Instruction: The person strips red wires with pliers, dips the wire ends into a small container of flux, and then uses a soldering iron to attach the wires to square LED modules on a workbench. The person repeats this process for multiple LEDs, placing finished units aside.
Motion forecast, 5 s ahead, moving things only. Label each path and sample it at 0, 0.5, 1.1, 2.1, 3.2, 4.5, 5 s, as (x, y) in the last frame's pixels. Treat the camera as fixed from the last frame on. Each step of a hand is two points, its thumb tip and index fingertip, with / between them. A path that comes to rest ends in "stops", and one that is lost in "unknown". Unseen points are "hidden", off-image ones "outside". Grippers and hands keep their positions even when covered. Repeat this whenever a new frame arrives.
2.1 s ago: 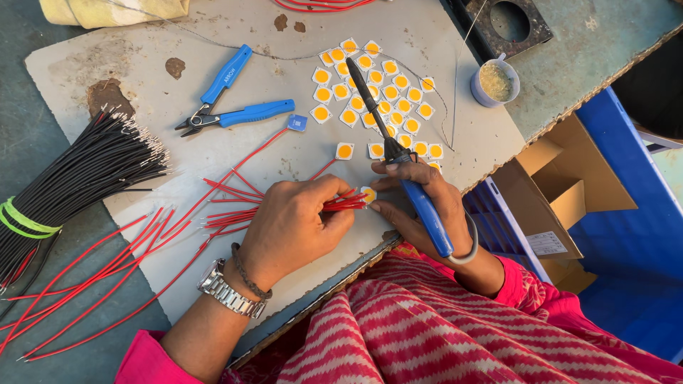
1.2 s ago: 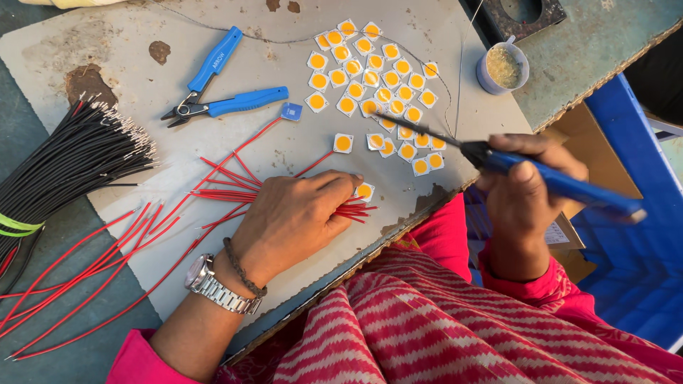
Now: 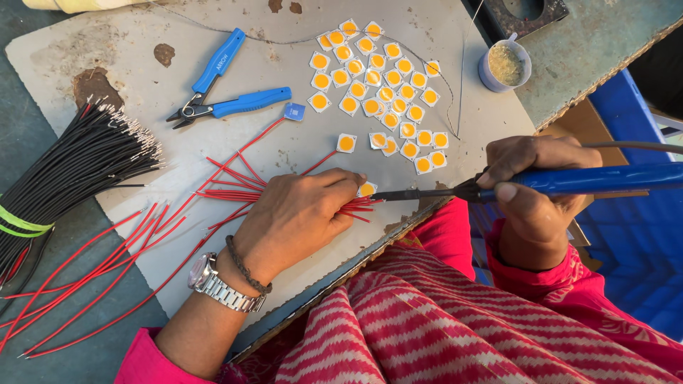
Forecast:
blue soldering iron: (534, 183) (514, 182) (525, 179) (521, 182) (535, 177) (547, 152) (458, 131)
bunch of red wires: (288, 199) (289, 201) (287, 200) (290, 200) (286, 201) (221, 156) (208, 149)
square LED module: (366, 190) (365, 190) (365, 191) (366, 189) (363, 191) (296, 115) (282, 110)
square LED module: (346, 143) (346, 143) (346, 143) (346, 143) (346, 143) (284, 106) (254, 109)
left hand: (352, 215)/(357, 187) (349, 217)/(352, 194) (346, 216)/(354, 191) (348, 217)/(353, 197) (342, 218)/(350, 192) (269, 138)/(259, 131) (260, 117)/(232, 137)
right hand: (505, 191)/(494, 182) (487, 190)/(477, 178) (498, 186)/(486, 176) (494, 189)/(484, 182) (513, 182)/(501, 176) (584, 149)/(558, 144) (438, 136)/(436, 100)

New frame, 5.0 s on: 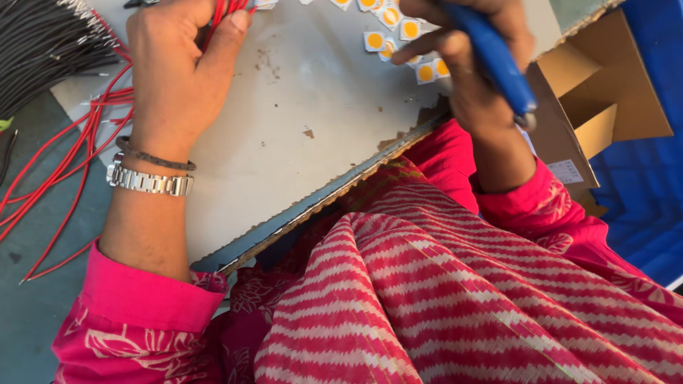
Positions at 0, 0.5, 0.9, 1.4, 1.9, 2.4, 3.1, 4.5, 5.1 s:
blue soldering iron: (475, 32) (435, 49) outside (360, 5) (407, 41) (379, 57) (373, 54) stops
bunch of red wires: (187, 53) (186, 52) (201, 71) (196, 68) (224, 78) (241, 93) (245, 97) (250, 101) (251, 99)
square LED module: (263, 8) outside stops
square LED module: outside (206, 3) stops
square LED module: outside outside outside (304, 22) (343, 68) (343, 67) (342, 79) (338, 85) (338, 85)
left hand: (244, 15)/(213, 40) (239, 17)/(236, 29) (248, 11)/(245, 31) (247, 21)/(241, 38) (288, 72)/(271, 72) (309, 93)/(287, 89) (316, 99)/(291, 91) (313, 102)/(315, 89) (314, 101)/(304, 97)
right hand: (450, 36)/outside (403, 53)/(406, 15) (398, 30)/outside (370, 28)/outside (396, 75)/(389, 33) (364, 78)/(364, 44) (360, 86)/(361, 48) (349, 96)/(356, 44) (355, 87)/(352, 43)

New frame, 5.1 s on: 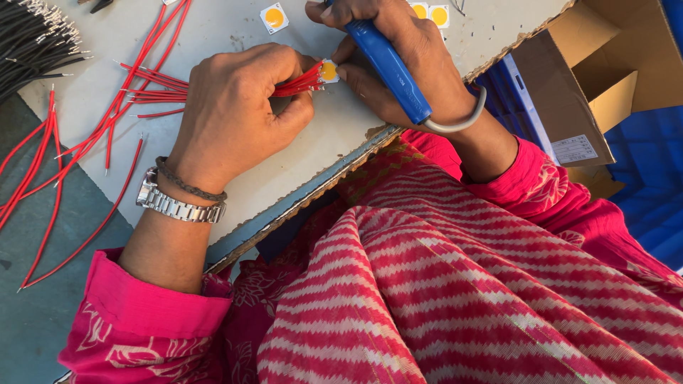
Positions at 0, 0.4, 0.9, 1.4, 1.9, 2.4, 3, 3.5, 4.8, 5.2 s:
blue soldering iron: (365, 36) (374, 43) (483, 21) (568, 63) (528, 54) (528, 63) (534, 50) (538, 49) (527, 38) (543, 31)
bunch of red wires: (235, 91) (237, 97) (252, 103) (263, 105) (265, 102) (268, 101) (273, 99) (274, 100) stops
left hand: (305, 89)/(293, 85) (315, 102)/(309, 88) (320, 110)/(323, 82) (330, 114)/(325, 91) (334, 110)/(328, 88) (342, 118)/(329, 87) (346, 113)/(330, 85) (342, 114)/(329, 87) stops
right hand: (350, 71)/(344, 21) (357, 65)/(356, 29) (462, 49)/outside (578, 50)/(586, 29) (488, 58)/(486, 45) (477, 64)/(473, 52) (477, 54)/(476, 40) (488, 53)/(484, 37) (468, 50)/(466, 42) (490, 42)/(485, 25)

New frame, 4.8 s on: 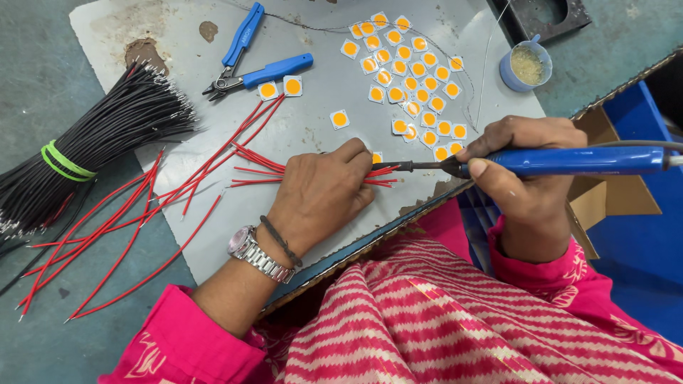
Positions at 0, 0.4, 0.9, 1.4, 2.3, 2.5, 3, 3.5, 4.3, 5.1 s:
blue soldering iron: (523, 162) (535, 160) (524, 162) (533, 159) (532, 159) (551, 149) (401, 111) (405, 135) (376, 142) (383, 146)
bunch of red wires: (315, 175) (316, 177) (314, 176) (313, 176) (312, 176) (313, 177) (240, 141) (259, 138) (261, 172) (273, 174)
square LED module: (376, 159) (375, 160) (375, 160) (374, 160) (374, 161) (374, 160) (308, 90) (322, 92) stops
square LED module: (339, 118) (339, 118) (339, 118) (339, 118) (339, 118) (339, 118) (339, 118) (366, 151) (351, 160) (356, 165)
left hand: (369, 189)/(359, 172) (369, 190)/(358, 172) (370, 190)/(360, 172) (368, 189)/(358, 172) (368, 188)/(358, 173) (367, 189)/(359, 174) (298, 124)/(287, 117) (308, 107)/(301, 105) (311, 168)/(302, 168) (327, 187)/(328, 169)
right hand: (479, 164)/(476, 156) (497, 162)/(491, 148) (480, 164)/(474, 153) (489, 160)/(483, 153) (495, 162)/(487, 155) (518, 146)/(508, 137) (386, 127)/(381, 96) (374, 157)/(394, 123) (354, 164)/(376, 120) (362, 167)/(376, 131)

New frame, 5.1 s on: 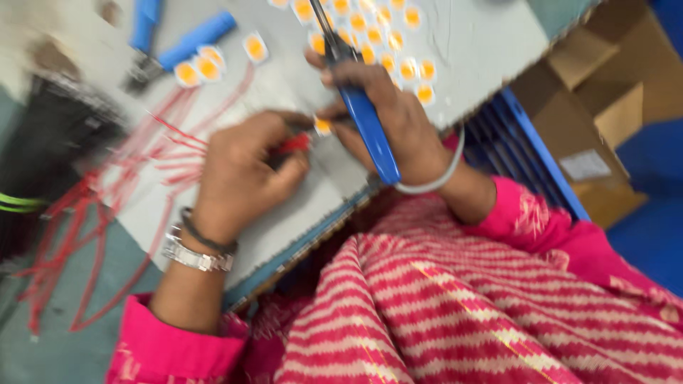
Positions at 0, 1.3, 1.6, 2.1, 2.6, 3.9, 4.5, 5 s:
blue soldering iron: (352, 94) (523, 79) (493, 82) (504, 90) (498, 85) (482, 40) (374, 68) (367, 70)
bunch of red wires: (235, 153) (262, 148) (264, 147) (265, 145) (263, 145) (263, 141) (218, 100) (210, 94)
square LED module: (322, 125) (335, 116) (337, 113) (336, 114) (337, 113) (335, 111) (259, 23) (242, 21)
square LED module: (372, 75) (372, 75) (372, 75) (372, 75) (372, 75) (372, 75) (346, 96) (332, 105)
left hand: (300, 154)/(297, 134) (323, 149)/(321, 123) (328, 150)/(323, 122) (323, 142)/(322, 121) (323, 141)/(323, 117) (319, 136)/(318, 116) (253, 65)/(245, 64) (243, 57)/(240, 50)
right hand: (336, 124)/(338, 78) (503, 72)/(495, 56) (453, 90)/(449, 87) (453, 95)/(452, 93) (453, 91)/(448, 87) (454, 50)/(452, 20) (364, 101)/(357, 66) (348, 116)/(347, 68)

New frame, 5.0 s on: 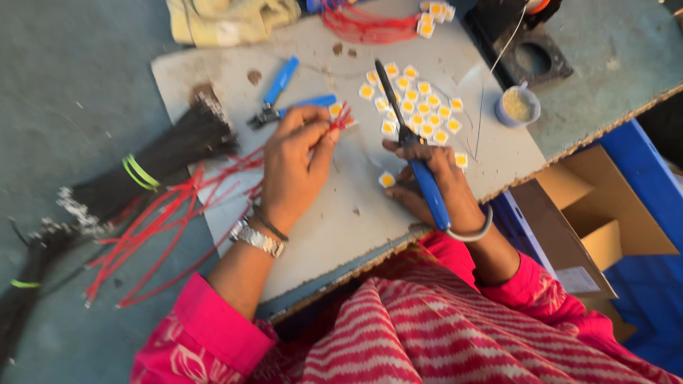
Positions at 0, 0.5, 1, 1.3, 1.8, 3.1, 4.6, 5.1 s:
blue soldering iron: (416, 162) (420, 162) (415, 167) (415, 169) (418, 172) (429, 168) (511, 178) (523, 178)
bunch of red wires: (299, 151) (315, 179) (313, 185) (314, 187) (316, 189) (318, 189) (320, 183) (321, 184)
left hand: (334, 132)/(331, 128) (363, 184)/(357, 173) (360, 186)/(346, 180) (361, 190)/(353, 180) (361, 192)/(353, 189) (367, 196)/(361, 188) (369, 193)/(364, 185) (370, 194)/(368, 182)
right hand: (391, 193)/(404, 157) (391, 191)/(408, 153) (393, 191)/(405, 158) (393, 191)/(407, 159) (390, 191)/(407, 160) (404, 185)/(420, 158) (479, 177)/(479, 177) (486, 176)/(486, 175)

